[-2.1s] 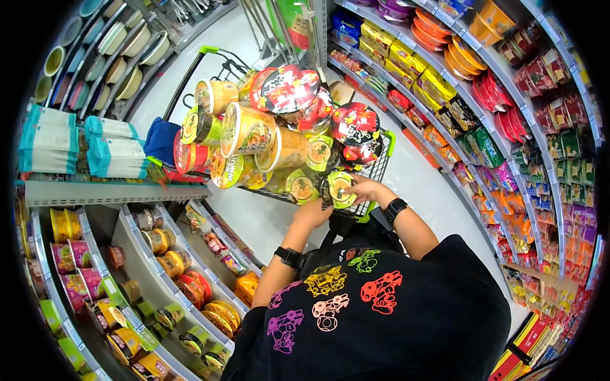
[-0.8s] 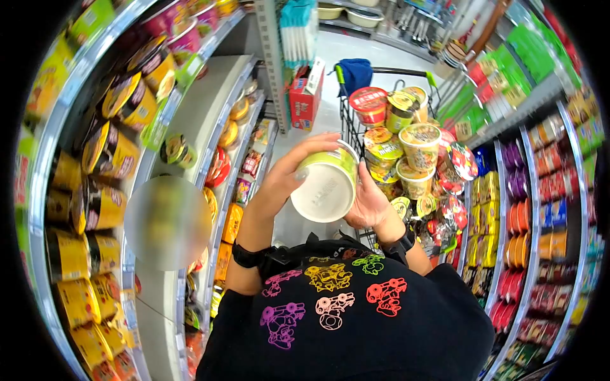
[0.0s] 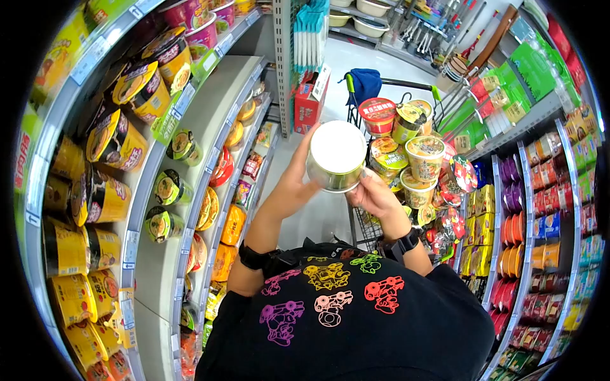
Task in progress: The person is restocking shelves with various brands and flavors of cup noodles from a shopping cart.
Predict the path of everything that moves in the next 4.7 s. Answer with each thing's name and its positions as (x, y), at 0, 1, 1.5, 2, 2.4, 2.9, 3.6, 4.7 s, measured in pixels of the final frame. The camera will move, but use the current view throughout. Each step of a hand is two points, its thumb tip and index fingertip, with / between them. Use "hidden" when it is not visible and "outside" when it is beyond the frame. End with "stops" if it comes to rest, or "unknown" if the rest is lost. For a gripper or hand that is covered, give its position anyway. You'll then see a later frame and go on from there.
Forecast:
green noodle cup with black rim: (336, 157) (268, 188) (248, 164) (217, 108) (207, 117) (200, 120) stops
green noodle cup with black rim: (401, 218) (401, 218) (401, 218) (401, 218) (401, 218) (401, 218) (401, 218) (410, 227)
left hand: (333, 177)/(316, 128) (259, 218)/(239, 162) (235, 201)/(224, 146) (222, 124)/(202, 112) (211, 118)/(202, 122) (218, 138)/(205, 138) (324, 193)/(325, 185) (407, 230)/(408, 220)
right hand: (364, 166)/(345, 172) (277, 176)/(262, 189) (263, 138)/(247, 152) (220, 104)/(217, 95) (211, 101)/(205, 101) (220, 118)/(218, 112) (369, 205)/(367, 201) (423, 227)/(415, 227)

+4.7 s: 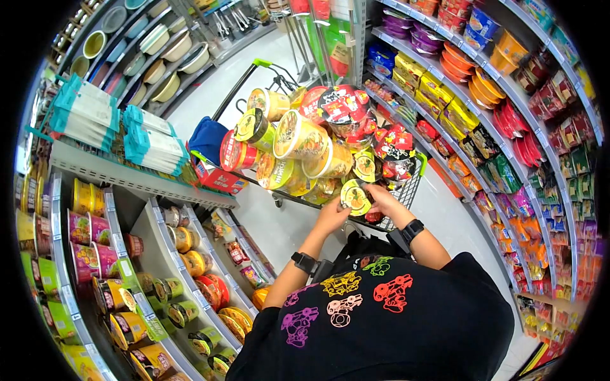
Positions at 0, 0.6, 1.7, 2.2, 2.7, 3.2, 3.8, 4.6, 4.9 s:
green noodle cup with black rim: (356, 197) (342, 209) (196, 324) (211, 346) (214, 348) (258, 375) outside outside outside
left hand: (351, 210)/(346, 197) (326, 258)/(315, 213) (224, 342)/(182, 324) (230, 360)/(182, 357) (237, 361)/(194, 360) outside/(258, 377) outside (240, 354)/(242, 354) (256, 264)/(253, 257)
right hand: (365, 185)/(362, 189) (358, 202)/(358, 189) (235, 338)/(191, 314) (236, 350)/(186, 331) (243, 349)/(194, 340) (260, 369)/(243, 369) outside/(235, 379) (256, 345)/(253, 343) (273, 262)/(271, 257)

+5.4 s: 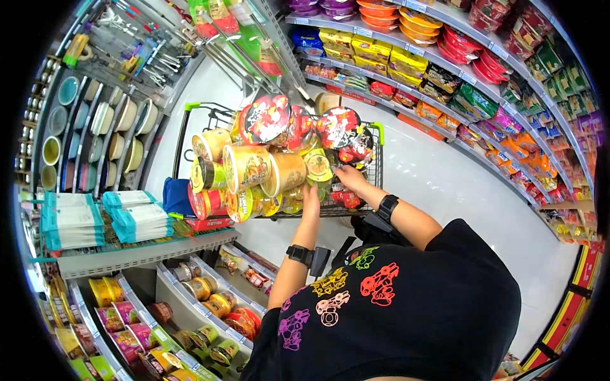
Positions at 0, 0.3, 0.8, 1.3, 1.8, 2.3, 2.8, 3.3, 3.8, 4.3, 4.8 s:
green noodle cup with black rim: (319, 166) (320, 165) (343, 180) (341, 228) (304, 310) (279, 345) (257, 367) (255, 368) (265, 377) outside outside
left hand: (314, 185)/(308, 182) (330, 181)/(316, 171) (356, 213)/(328, 190) (343, 251)/(324, 224) (270, 344)/(296, 302) (251, 374)/(262, 343) outside/(237, 368) outside/(232, 372) outside outside outside
right hand: (333, 168)/(337, 170) (328, 164)/(332, 161) (352, 173)/(349, 171) (364, 224)/(356, 201) (329, 266)/(298, 285) (286, 308)/(268, 321) (250, 332)/(252, 352) (240, 334)/(254, 356) (252, 353)/(273, 371) outside/(317, 379) outside

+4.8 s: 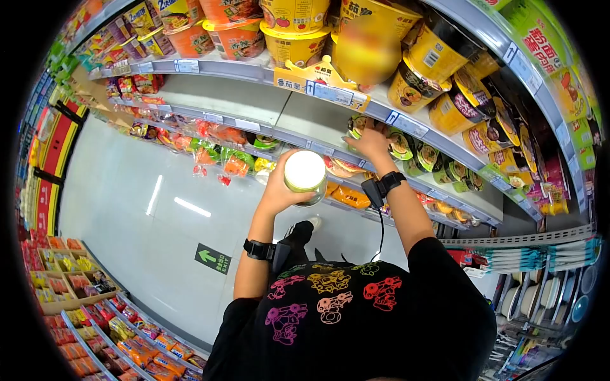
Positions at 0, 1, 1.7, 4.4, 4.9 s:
green noodle cup with black rim: (362, 130) (364, 231) (369, 245) (394, 233) (379, 184)
green noodle cup with black rim: (305, 176) (322, 269) (323, 280) hidden (328, 184)
left hand: (315, 196)/(300, 151) (307, 309)/(335, 234) (308, 315)/(340, 254) unknown
right hand: (345, 140)/(368, 115) (399, 227)/(367, 220) (405, 243)/(370, 232) (425, 229)/(401, 214) (416, 183)/(394, 167)

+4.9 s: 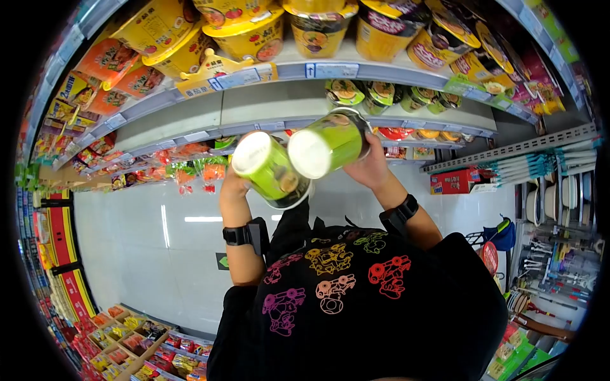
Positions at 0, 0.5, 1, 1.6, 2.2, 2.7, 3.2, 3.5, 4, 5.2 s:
green noodle cup with black rim: (329, 144) (295, 100) hidden hidden hidden hidden (303, 95) stops
green noodle cup with black rim: (270, 170) (243, 131) (253, 117) (227, 112) (234, 113) (226, 110) (232, 103) stops
left hand: (250, 184)/(257, 139) (220, 122)/(235, 117) (231, 99)/(251, 95) (215, 98)/(218, 96) (215, 104)/(227, 106) (215, 109)/(215, 108) (251, 120)/(250, 122) (304, 142)/(305, 146) (409, 241)/(400, 241) (401, 307)/(398, 305)
right hand: (364, 130)/(334, 122) (286, 111)/(298, 82) (280, 114)/(279, 91) (232, 117)/(232, 95) (229, 97)/(236, 104) (232, 98)/(230, 103) (267, 130)/(266, 123) (326, 159)/(321, 158) (405, 280)/(406, 274) (406, 323)/(397, 323)

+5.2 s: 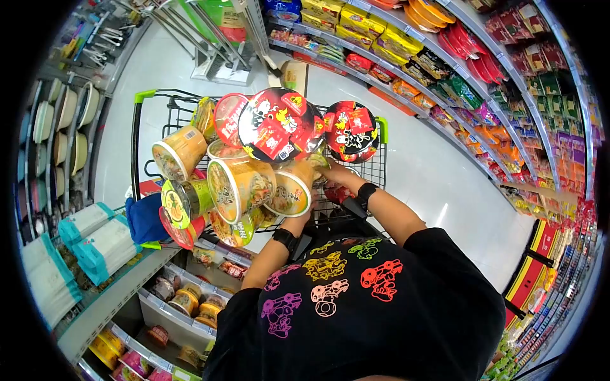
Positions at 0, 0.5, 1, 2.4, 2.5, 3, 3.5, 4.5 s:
green noodle cup with black rim: (317, 166) (325, 178) (380, 210) outside outside outside outside outside
left hand: (312, 190)/(312, 189) (324, 201)/(322, 197) (375, 228)/(362, 206) outside outside outside outside (342, 380)/outside
right hand: (318, 170)/(324, 160) (330, 181)/(333, 170) (377, 196)/(383, 180) outside outside outside outside outside

